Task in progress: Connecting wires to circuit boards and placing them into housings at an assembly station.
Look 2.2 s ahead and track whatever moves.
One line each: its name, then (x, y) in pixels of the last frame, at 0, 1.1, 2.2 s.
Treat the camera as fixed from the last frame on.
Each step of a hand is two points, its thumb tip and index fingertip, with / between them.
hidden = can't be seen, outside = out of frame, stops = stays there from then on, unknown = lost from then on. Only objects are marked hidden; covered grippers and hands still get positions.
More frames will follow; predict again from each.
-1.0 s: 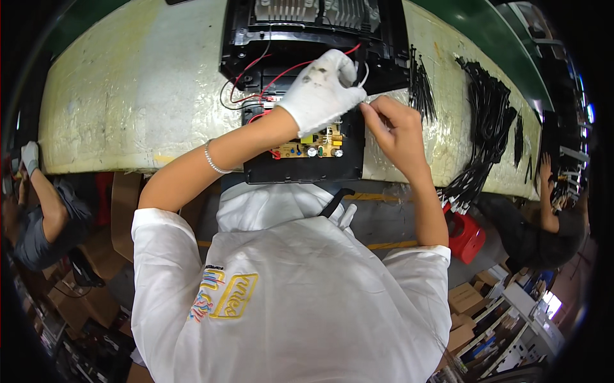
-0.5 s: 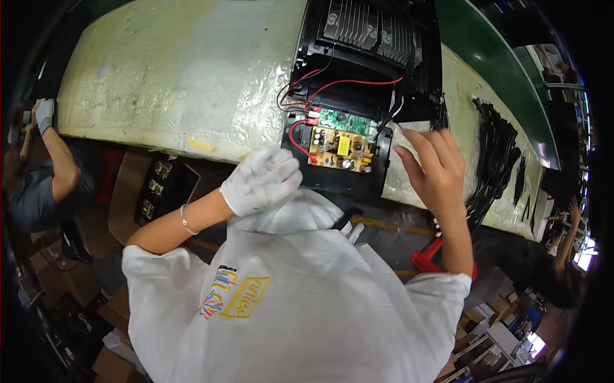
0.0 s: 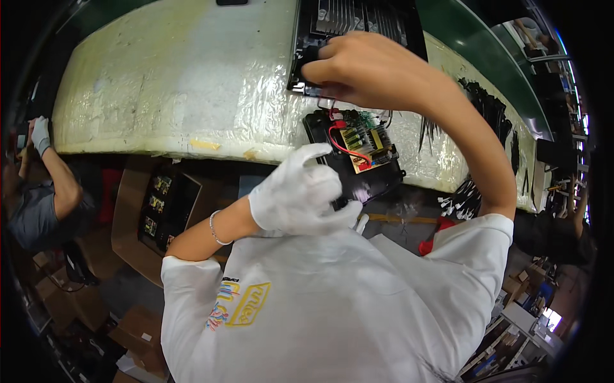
black plastic cover with circuit boards: (355, 156) (383, 130) (382, 136)
left hand: (332, 203)/(345, 199) (349, 120)/(353, 100) (340, 122)/(346, 104)
right hand: (333, 94)/(332, 83) (392, 115)/(384, 101) (383, 89)/(373, 75)

